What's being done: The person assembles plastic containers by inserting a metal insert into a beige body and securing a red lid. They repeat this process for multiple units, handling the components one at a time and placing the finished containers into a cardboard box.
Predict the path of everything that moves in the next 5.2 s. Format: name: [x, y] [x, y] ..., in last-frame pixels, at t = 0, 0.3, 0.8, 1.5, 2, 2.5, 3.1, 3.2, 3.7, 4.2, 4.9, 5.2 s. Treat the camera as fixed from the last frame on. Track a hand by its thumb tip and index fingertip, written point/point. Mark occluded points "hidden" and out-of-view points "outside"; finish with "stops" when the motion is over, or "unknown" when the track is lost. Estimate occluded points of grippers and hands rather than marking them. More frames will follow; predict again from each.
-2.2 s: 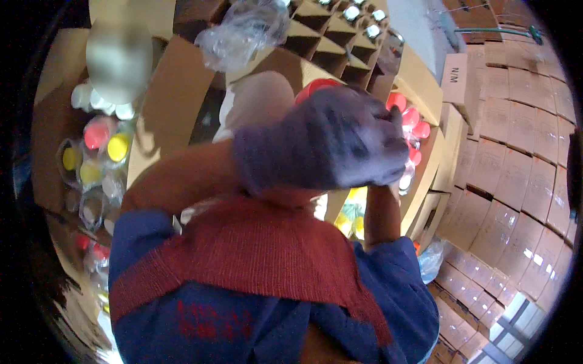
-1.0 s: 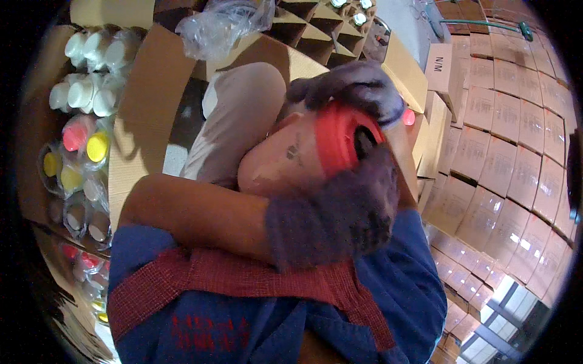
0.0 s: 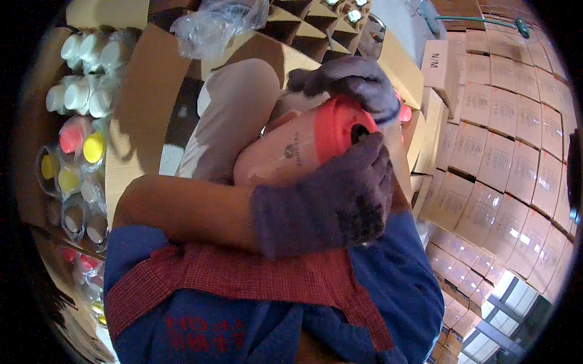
pink thermos with red base: [301, 147] [276, 131] [273, 131] [275, 143] [262, 161] [280, 153] [293, 158] [295, 156] [285, 159] [290, 165] [286, 135] [289, 130]
small metal rod tool: hidden hidden [335, 34] [335, 34] [345, 30] [376, 119] [365, 137] [369, 129] [342, 39] [331, 43] stops
clear plastic bag: [217, 27] [217, 27] [217, 27] [217, 27] [217, 27] [217, 27] [217, 27] [217, 27] [217, 27] [210, 15] [362, 90] [320, 87]
left hand: [362, 192]/[371, 174] [335, 108]/[346, 91] [324, 162]/[348, 140] [293, 72]/[300, 55] [276, 70]/[282, 55] [274, 86]/[290, 74] [309, 95]/[329, 98] [313, 98]/[330, 101] [279, 60]/[291, 66] [255, 7]/outside [207, 154]/[214, 135] [267, 189]/[252, 110]
right hand: [343, 89]/[321, 80] [312, 45]/[292, 28] [305, 64]/[281, 56] [333, 29]/[341, 29] [346, 37]/[349, 35] [356, 145]/[347, 110] [359, 156]/[361, 148] [361, 145]/[355, 144] [340, 45]/[344, 42] [341, 37]/[350, 29] [324, 151]/[322, 138] [331, 138]/[331, 118]

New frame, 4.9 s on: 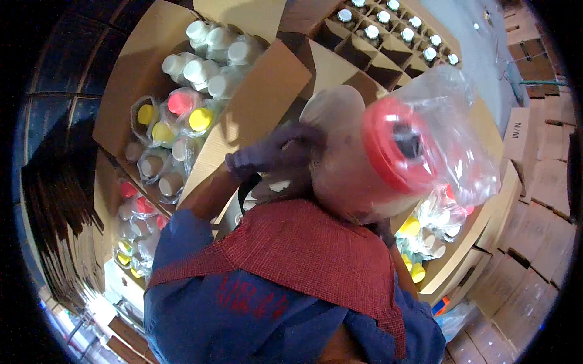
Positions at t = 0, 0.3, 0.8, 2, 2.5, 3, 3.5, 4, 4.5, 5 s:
pink thermos with red base: [373, 164] [377, 159] [201, 109] [161, 89] stops
beige thermos body: [175, 66] [175, 66] hidden [160, 61] [370, 180] [376, 189] [353, 179] [286, 156] [296, 151] [306, 155]
beige screw base with black center: hidden hidden hidden hidden hidden [418, 174] [365, 168] [253, 114] [258, 111] [290, 112]
clear plastic bag: [442, 136] [409, 123] [198, 103] [168, 84] stops
clear plastic bag: [180, 75] [180, 75] hidden [168, 60] [382, 146] [405, 139] [366, 124] [272, 138] [272, 113] [282, 114]
beige thermos cup cap: [171, 65] [171, 65] hidden [119, 69] hidden hidden hidden [361, 229] [352, 211] [355, 212]
left hand: [311, 149]/[320, 137] [351, 188]/[355, 126] [170, 113]/[181, 100] [161, 56]/[166, 48] [353, 108]/[365, 82] [414, 157]/[441, 133] [361, 161]/[393, 129] [226, 109]/[240, 100] [222, 83]/[242, 75] [294, 82]/[301, 84]
right hand: [401, 189]/[402, 177] [410, 176]/[413, 160] [222, 133]/[211, 109] [382, 122]/[388, 108] [404, 180]/[424, 159] [452, 144]/[437, 150] [454, 148]/[448, 132] [348, 225]/[372, 216] [354, 188]/[355, 167] [360, 157]/[369, 133]

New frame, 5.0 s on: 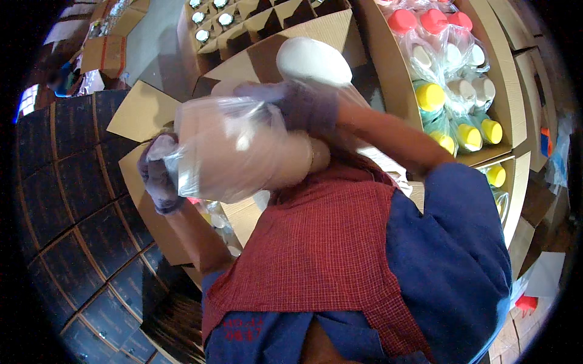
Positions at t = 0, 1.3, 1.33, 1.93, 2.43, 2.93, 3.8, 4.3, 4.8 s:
beige thermos body: [246, 155] [305, 122] [309, 124] [307, 116] [311, 96] [308, 93] [310, 112] [310, 112] [295, 122]
beige screw base with black center: [187, 155] [260, 67] [267, 66] [244, 56] [234, 26] [229, 5] outside stops
shiny silver thermos insert: [225, 20] [225, 20] [225, 20] [225, 20] [225, 20] [225, 20] [227, 19] [209, 26] [255, 68]
clear plastic bag: [219, 146] hidden hidden [245, 117] stops
left hand: [154, 150]/[168, 139] [228, 65]/[232, 57] [238, 61]/[240, 57] [214, 40]/[225, 27] [205, 23]/[220, 9] outside [226, 13]/[218, 7] [184, 35]/outside [240, 78]/[251, 41]
right hand: [263, 116]/[244, 96] [260, 35]/[253, 44] [263, 27]/[259, 38] [257, 6]/[252, 1] outside outside outside [222, 31]/outside [253, 58]/[261, 12]

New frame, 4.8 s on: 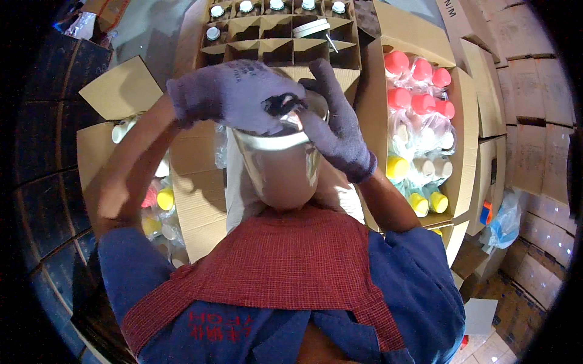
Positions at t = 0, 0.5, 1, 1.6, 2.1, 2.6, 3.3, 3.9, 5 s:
beige thermos body: [282, 164] [300, 154] [334, 119] [352, 123] [352, 129] [356, 137] [357, 131] [358, 138] [327, 173]
shiny silver thermos insert: [284, 114] [307, 117] [278, 144] [339, 132] [350, 135] [358, 130] [347, 133] [332, 133] [300, 141]
beige thermos cup cap: hidden hidden [263, 201] [292, 204] [292, 204] [292, 204] [292, 204] [292, 204] hidden
left hand: [279, 125]/[300, 90] [209, 131]/[213, 119] [274, 204]/[245, 162] [360, 178]/[349, 125] [365, 175]/[364, 121] [374, 188]/[372, 110] [374, 179]/[380, 101] [365, 185]/[369, 118] [273, 179]/[271, 150]
right hand: [305, 116]/[322, 68] [327, 160]/[324, 105] [386, 137]/[371, 124] [396, 127]/[373, 110] [401, 133]/[375, 112] [372, 139]/[369, 116] [368, 138]/[374, 112] [401, 157]/[382, 138] [355, 184]/[360, 144]

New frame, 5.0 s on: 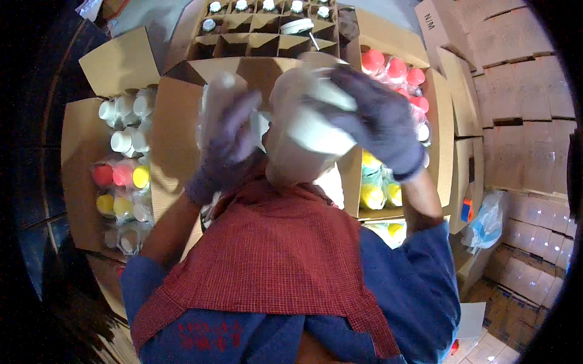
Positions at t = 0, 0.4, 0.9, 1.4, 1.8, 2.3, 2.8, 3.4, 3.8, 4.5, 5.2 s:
beige thermos body: [305, 132] [264, 139] [262, 119] [262, 130] [262, 130] [262, 130] [262, 130] [262, 130] [270, 136] [267, 133] [270, 123]
beige screw base with black center: [297, 25] [297, 25] [297, 25] [278, 11] outside outside [315, 4] [250, 13] [271, 70] [267, 73] [265, 68]
shiny silver thermos insert: [282, 93] [271, 94] [270, 68] [261, 86] [261, 86] [261, 86] [261, 86] [261, 86] hidden hidden hidden
left hand: [253, 121]/[255, 92] [252, 98]/[278, 70] [275, 73]/[262, 55] [246, 20]/[245, 15] outside [263, 32]/outside [298, 29]/outside [238, 17]/outside [264, 88]/[281, 47] [221, 47]/[257, 57] [228, 41]/[252, 47]
right hand: [332, 113]/[336, 81] [286, 94]/[293, 60] [297, 31]/[306, 19] [294, 23]/[292, 18] [265, 11]/outside [284, 2]/outside [306, 7]/outside [333, 4]/[299, 22] [298, 32]/[273, 45] [293, 64]/[280, 70] [290, 36]/[271, 39]

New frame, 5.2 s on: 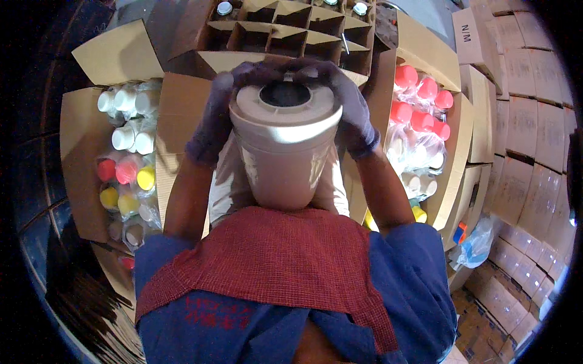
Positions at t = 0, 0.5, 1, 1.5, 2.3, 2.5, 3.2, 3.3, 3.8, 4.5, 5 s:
beige thermos body: [286, 159] [283, 170] [278, 168] [271, 168] [271, 168] [272, 178] [270, 200] [270, 204] [263, 184] [271, 209] [271, 190]
beige screw base with black center: [285, 100] [286, 116] [277, 108] [268, 104] [268, 104] [267, 117] [260, 163] [259, 168] [247, 127] [260, 174] [260, 130]
left hand: [240, 77]/[272, 78] [240, 72]/[290, 83] [239, 83]/[272, 83] [216, 94]/[206, 57] [234, 140]/[239, 99] [226, 121]/[233, 83] [272, 199]/[276, 169] [273, 205]/[277, 175] [260, 145]/[260, 130] [265, 202]/[277, 193] [290, 147]/[286, 119]
right hand: [325, 75]/[299, 71] [307, 146]/[299, 132] [306, 138]/[294, 122] [372, 79]/[332, 67] [400, 86]/[330, 73] [346, 113]/[321, 78] [305, 158]/[292, 144] [308, 162]/[295, 149] [300, 119]/[274, 109] [312, 159]/[286, 159] [303, 113]/[284, 103]

